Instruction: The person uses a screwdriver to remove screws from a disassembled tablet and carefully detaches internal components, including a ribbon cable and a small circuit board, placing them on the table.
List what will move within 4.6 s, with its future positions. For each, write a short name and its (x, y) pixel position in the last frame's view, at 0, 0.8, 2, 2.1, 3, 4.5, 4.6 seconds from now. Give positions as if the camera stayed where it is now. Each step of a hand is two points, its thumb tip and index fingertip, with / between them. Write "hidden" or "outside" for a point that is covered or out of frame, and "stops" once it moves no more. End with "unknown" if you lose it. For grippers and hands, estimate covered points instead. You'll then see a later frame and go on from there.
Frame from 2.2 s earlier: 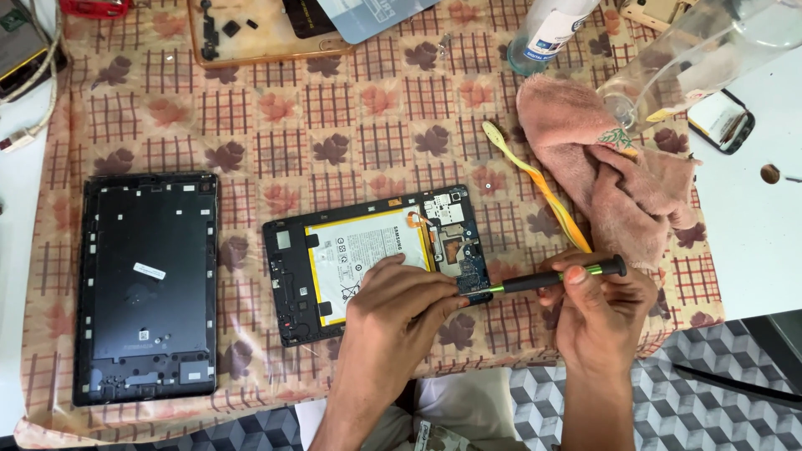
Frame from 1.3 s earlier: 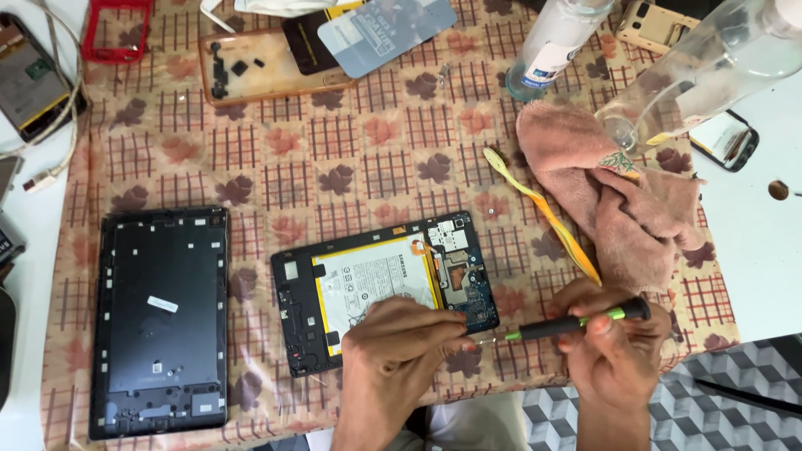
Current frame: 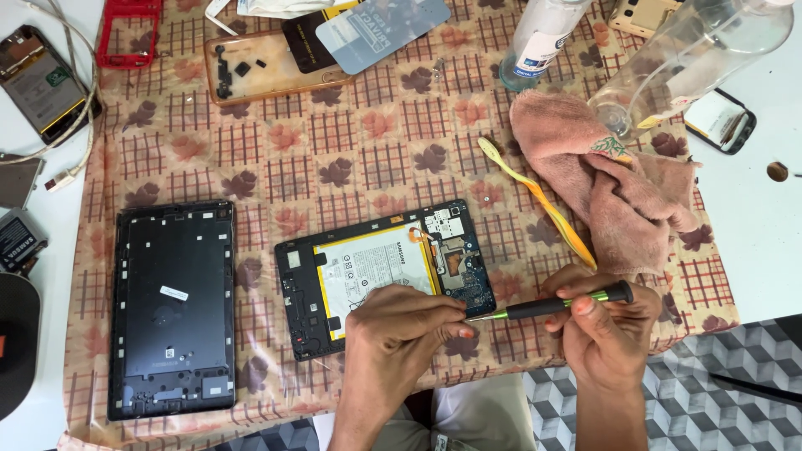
black and green precision screwdriver: (549, 306) (539, 307) (527, 222) (526, 222) (484, 218) (472, 207) (471, 206)
left hand: (458, 323)/(459, 313) (455, 322)/(456, 307) (455, 310)/(444, 276) (456, 311)/(446, 279) (458, 312)/(453, 286) (487, 326)/(436, 242) (489, 326)/(436, 244)
right hand: (588, 303)/(570, 297) (529, 318)/(623, 259) (526, 232)/(581, 190) (528, 232)/(579, 190) (490, 233)/(493, 185) (462, 238)/(501, 186) (460, 244)/(498, 190)

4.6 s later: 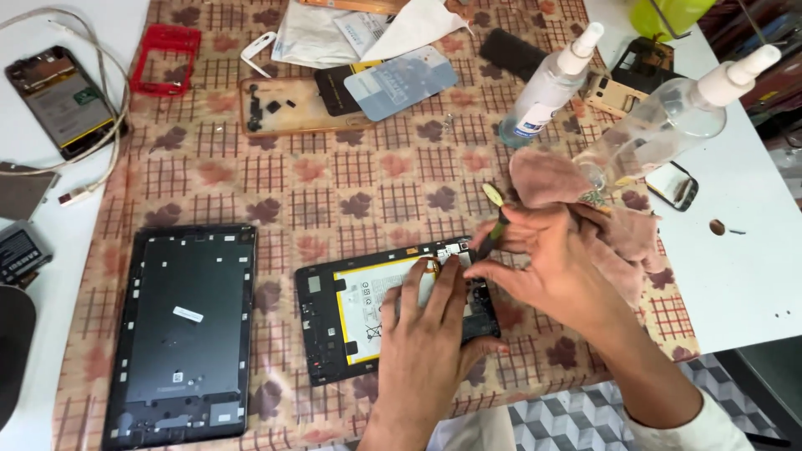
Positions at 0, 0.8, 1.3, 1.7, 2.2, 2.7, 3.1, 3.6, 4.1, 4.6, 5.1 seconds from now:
black and green precision screwdriver: (491, 238) (488, 244) (494, 249) (500, 242) (518, 241) (499, 235) (503, 236) (533, 233) (532, 242) (534, 246) (512, 255)
left hand: (507, 348)/(458, 272) (513, 348)/(465, 273) (513, 345)/(460, 269) (464, 312)/(439, 260) (451, 311)/(435, 260) (487, 313)/(448, 255) (480, 330)/(436, 275) outside (456, 439)/(443, 425) (461, 411)/(450, 396) (495, 343)/(468, 290)
right hand: (480, 273)/(517, 225) (488, 270)/(507, 222) (492, 273)/(519, 233) (492, 277)/(508, 224) (518, 264)/(551, 225) (489, 258)/(528, 213) (495, 255)/(529, 199) (526, 242)/(588, 213) (522, 258)/(573, 225) (522, 261)/(572, 229) (502, 279)/(529, 242)

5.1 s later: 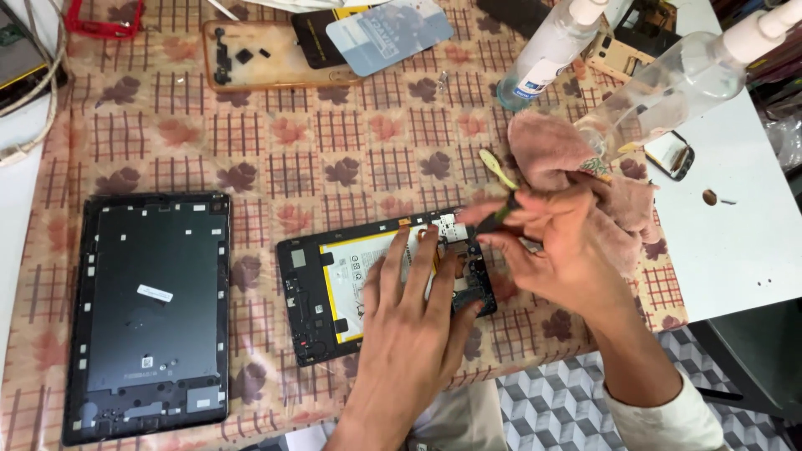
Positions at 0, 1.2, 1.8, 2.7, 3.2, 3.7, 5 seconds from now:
black and green precision screwdriver: (497, 217) (473, 212) (499, 211) (572, 246) (578, 257) (593, 265) (584, 261)
left hand: (474, 309)/(448, 253) (488, 305)/(446, 247) (484, 306)/(451, 250) (53, 430)/(2, 414) (443, 302)/(445, 270) (450, 273)/(452, 237) (445, 259)/(435, 225)
right hand: (484, 242)/(519, 203) (486, 224)/(477, 204) (497, 231)/(510, 189) (540, 247)/(632, 244) (550, 259)/(646, 257) (558, 259)/(645, 250) (551, 270)/(642, 249)

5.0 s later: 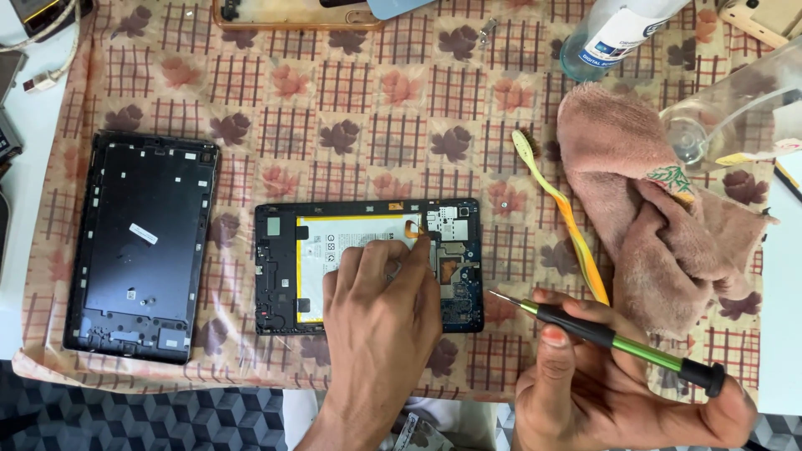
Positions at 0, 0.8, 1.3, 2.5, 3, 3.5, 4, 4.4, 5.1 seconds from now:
black and green precision screwdriver: (604, 336) (580, 308) (527, 196) (518, 241) (514, 243) (509, 244) (503, 247) (489, 260) (480, 248)
left hand: (426, 278)/(423, 236) (423, 269)/(422, 249) (414, 274)/(415, 237) (410, 277)/(410, 250) stops
right hand: (559, 328)/(697, 353) (551, 304)/(660, 317) (534, 207)/(589, 146) (510, 265)/(549, 205) (511, 264)/(543, 207) (507, 264)/(542, 209) (502, 269)/(533, 223) (492, 277)/(509, 251) (475, 267)/(479, 216)

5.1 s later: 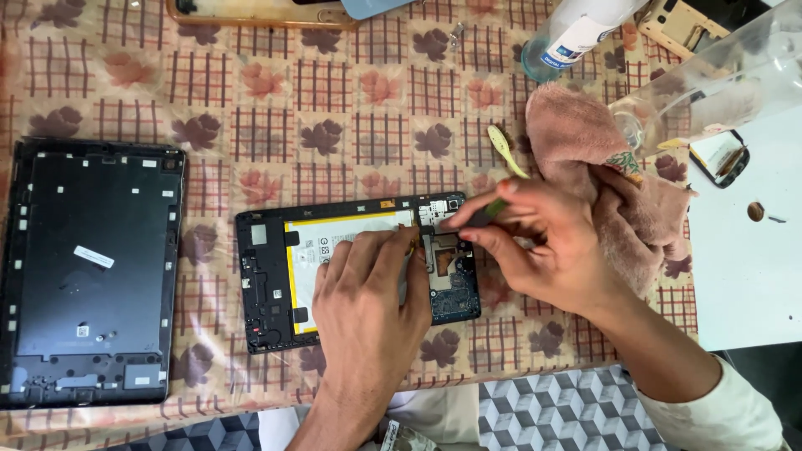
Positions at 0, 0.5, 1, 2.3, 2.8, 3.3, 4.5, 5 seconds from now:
black and green precision screwdriver: (485, 214) (488, 208) (488, 206) (486, 195) (478, 204) (481, 214) (524, 176) (501, 185)
left hand: (409, 255)/(407, 232) (409, 257)/(407, 232) (429, 268)/(434, 218) (424, 272)/(431, 227) (424, 269)/(430, 226) (427, 271)/(436, 229) (426, 258)/(454, 239) (439, 251)/(454, 237)
right hand: (471, 237)/(496, 180) (474, 240)/(502, 177) (458, 232)/(499, 157) (480, 221)/(507, 153) (468, 233)/(491, 168) (463, 238)/(493, 176) (488, 198)/(565, 126) (474, 207)/(537, 136)

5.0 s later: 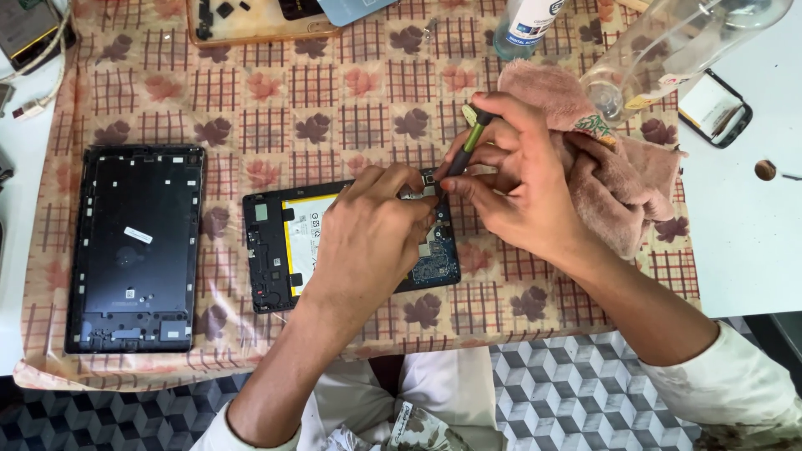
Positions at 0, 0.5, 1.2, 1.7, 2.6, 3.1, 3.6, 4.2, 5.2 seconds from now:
black and green precision screwdriver: (464, 154) (456, 158) (459, 153) (456, 159) (440, 180) (433, 175) (460, 159) (453, 166) (473, 143)
left hand: (420, 222)/(433, 208) (417, 216)/(417, 209) (414, 213)/(406, 202) (416, 236)/(412, 205) (414, 242)/(411, 220) (417, 235)/(414, 212) (423, 231)/(421, 207) (422, 232)/(423, 210) (420, 220)/(419, 219)
right hand: (452, 180)/(478, 101) (451, 187)/(468, 111) (449, 178)/(476, 104) (441, 192)/(475, 117) (432, 209)/(435, 142) (436, 206)/(425, 141) (444, 193)/(468, 104) (444, 199)/(460, 126) (448, 175)/(489, 91)

